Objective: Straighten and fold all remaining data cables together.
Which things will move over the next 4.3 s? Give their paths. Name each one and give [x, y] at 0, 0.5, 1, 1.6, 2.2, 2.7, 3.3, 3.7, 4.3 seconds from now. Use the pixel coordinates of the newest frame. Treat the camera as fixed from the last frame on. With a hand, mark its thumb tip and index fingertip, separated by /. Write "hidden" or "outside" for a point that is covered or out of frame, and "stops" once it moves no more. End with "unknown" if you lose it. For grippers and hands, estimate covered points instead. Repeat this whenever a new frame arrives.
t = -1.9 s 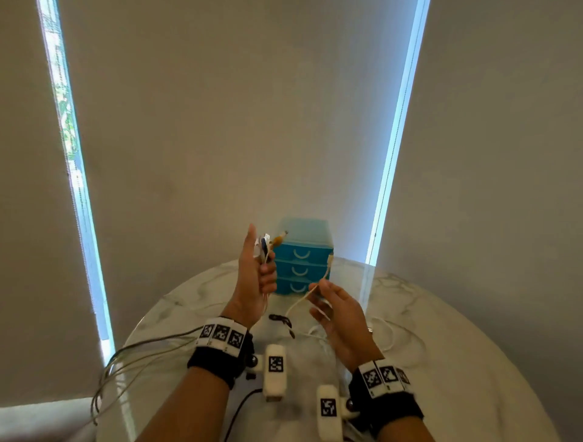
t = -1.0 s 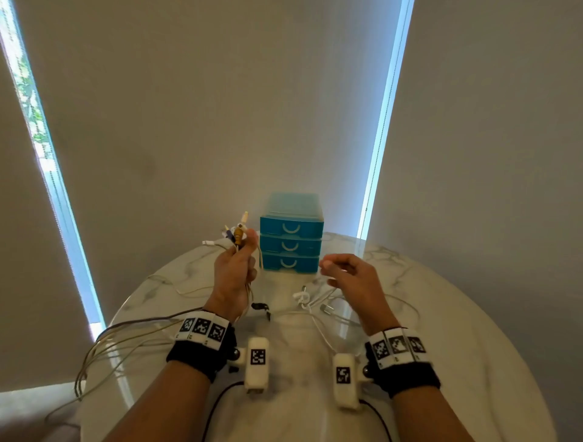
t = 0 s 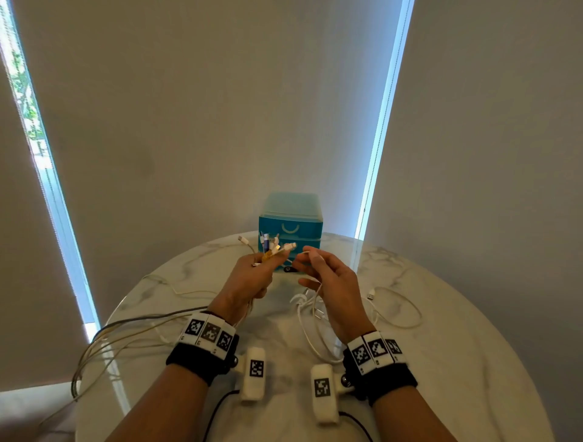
bundle of data cables: [264, 258] [253, 252] [245, 243] [283, 260] [279, 254] [232, 241] [267, 249] [226, 240] [224, 241]
white cable with black strap: [296, 264] [286, 275] [293, 236] [329, 220] [313, 246] [287, 257] [318, 222] [278, 262] [282, 283]
left hand: [285, 246]/[281, 264] [280, 246]/[278, 253] [267, 233]/[267, 240] [310, 265]/[309, 263] [307, 254]/[306, 253] [258, 230]/[259, 232] [293, 247]/[293, 252] [253, 225]/[259, 230] [248, 226]/[253, 232]
right hand: [316, 253]/[307, 249] [305, 262]/[302, 262] [310, 263]/[306, 262] [343, 252]/[349, 241] [335, 248]/[335, 240] [294, 275]/[295, 265] [326, 211]/[324, 211] [293, 291]/[289, 281] [288, 283]/[287, 283]

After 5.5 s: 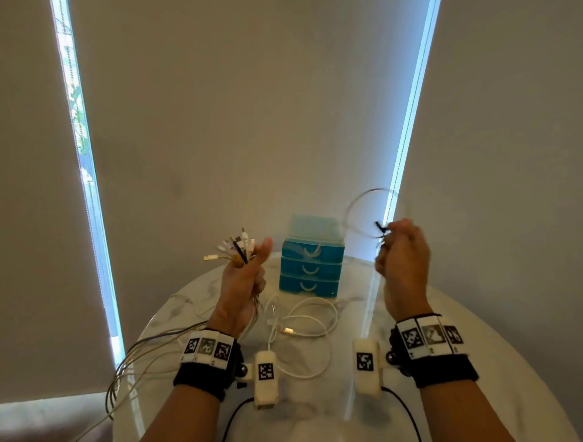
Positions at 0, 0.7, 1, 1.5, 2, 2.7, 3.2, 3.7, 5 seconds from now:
bundle of data cables: [241, 259] [224, 256] [250, 256] [287, 272] [275, 273] [240, 263] [257, 266] [278, 275] [244, 268]
white cable with black strap: [375, 219] [153, 299] hidden hidden hidden hidden hidden hidden hidden
white USB cable: [301, 328] [301, 328] [300, 317] [321, 328] [321, 333] [271, 330] [274, 299] [312, 300] [317, 302]
left hand: [269, 244]/[264, 255] [247, 230]/[243, 260] [265, 235]/[269, 259] [294, 279]/[299, 289] [262, 243]/[284, 279] [215, 242]/[244, 271] [285, 252]/[279, 274] [309, 282]/[306, 283] [268, 257]/[260, 276]
right hand: [396, 233]/[387, 230] [285, 270]/[279, 274] [310, 284]/[302, 290] [310, 291]/[312, 285] [317, 290]/[316, 283] [307, 290]/[312, 290] [313, 294]/[312, 293] [324, 292]/[327, 286] [392, 277]/[389, 273]

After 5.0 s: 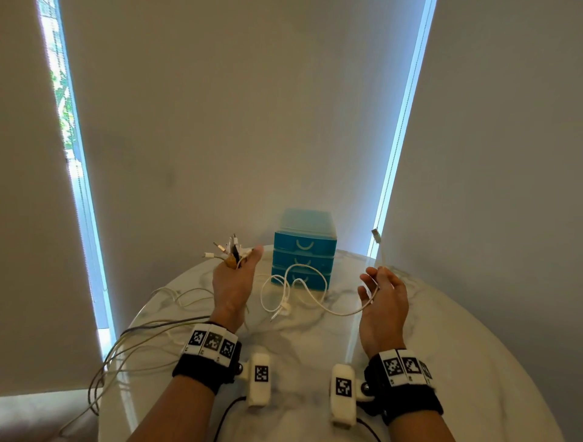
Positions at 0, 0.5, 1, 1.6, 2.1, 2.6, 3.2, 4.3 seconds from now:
bundle of data cables: [234, 260] [253, 255] [209, 251] [231, 250] [244, 251] [244, 254] [247, 256] [204, 260]
white USB cable: [305, 292] [277, 299] [284, 280] [303, 291] [291, 305] [301, 248] [304, 242] [344, 275]
left hand: [259, 248]/[251, 268] [269, 238]/[267, 266] [210, 229]/[225, 249] [254, 232]/[246, 252] [273, 252]/[276, 260] [268, 277]/[258, 266] [274, 241]/[284, 247] [233, 246]/[234, 240]
right hand: [382, 270]/[379, 266] [286, 284]/[282, 279] [311, 280]/[315, 287] [337, 277]/[330, 246] [310, 297]/[300, 288] [344, 192]/[341, 200] [343, 224]/[330, 223] [384, 225]/[384, 224]

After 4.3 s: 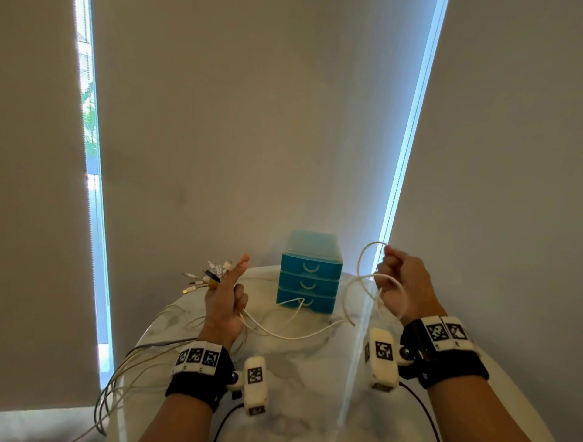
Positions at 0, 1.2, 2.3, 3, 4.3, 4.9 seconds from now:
bundle of data cables: [215, 281] [280, 281] [309, 309] [313, 311] [325, 311] [318, 313]
left hand: [244, 268]/[244, 262] [296, 296]/[298, 284] [320, 314]/[315, 319] [327, 331]/[327, 318] [329, 325]/[332, 296] [305, 291]/[284, 329]
right hand: [390, 253]/[391, 253] [296, 288]/[305, 259] [316, 291]/[310, 289] [321, 285]/[310, 282] [334, 278]/[327, 284] [372, 275]/[363, 287]

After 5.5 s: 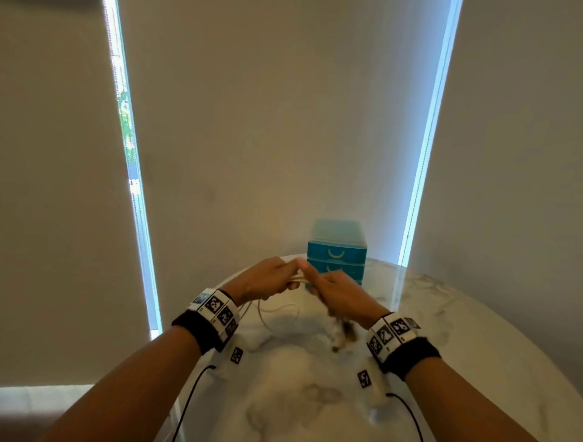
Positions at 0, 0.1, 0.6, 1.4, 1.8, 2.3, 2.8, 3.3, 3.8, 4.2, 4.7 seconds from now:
bundle of data cables: [301, 279] [303, 263] [267, 222] [297, 263] [317, 288] [334, 291] [323, 269] [304, 240] [313, 254] [334, 272] [338, 293]
left hand: [303, 255]/[293, 286] [301, 252]/[285, 283] [194, 235]/[179, 239] [301, 235]/[308, 271] [316, 248]/[301, 281] [352, 308]/[317, 316] [336, 298]/[328, 315] [299, 272]/[323, 271] [322, 272]/[337, 282] [334, 239]/[329, 279] [338, 274]/[320, 289]
right hand: [302, 262]/[312, 300] [308, 241]/[317, 277] [348, 194]/[346, 231] [295, 261]/[296, 287] [318, 273]/[312, 304] [346, 285]/[338, 302] [334, 255]/[333, 277] [293, 241]/[306, 256] [312, 263]/[313, 265] [326, 266]/[334, 280] [339, 295]/[334, 303]

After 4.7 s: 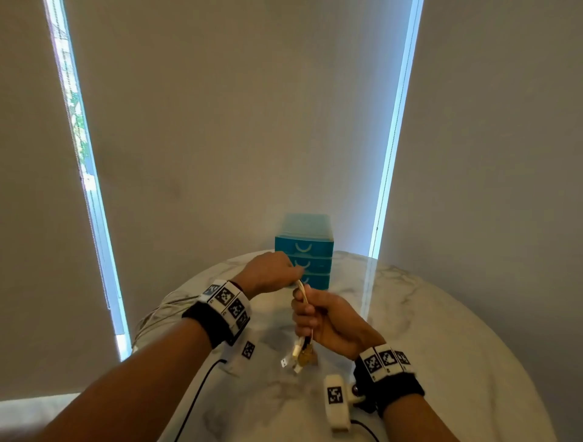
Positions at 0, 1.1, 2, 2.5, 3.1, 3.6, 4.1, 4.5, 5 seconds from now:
bundle of data cables: [302, 288] [339, 296] [340, 286] [332, 299] [342, 302] [346, 305] [344, 301] [348, 299] [350, 308]
left hand: [302, 269]/[285, 284] [329, 273]/[320, 302] [355, 268]/[355, 263] [353, 277]/[356, 273] [319, 360]/[323, 273] [329, 317]/[326, 303] [323, 304]/[324, 309] [340, 288]/[318, 299] [341, 298]/[311, 320]
right hand: [301, 290]/[296, 298] [336, 267]/[321, 273] [318, 281]/[315, 298] [311, 286]/[301, 314] [344, 279]/[321, 297] [354, 279]/[335, 280] [356, 275]/[338, 274] [352, 270]/[334, 275] [349, 285]/[360, 286]

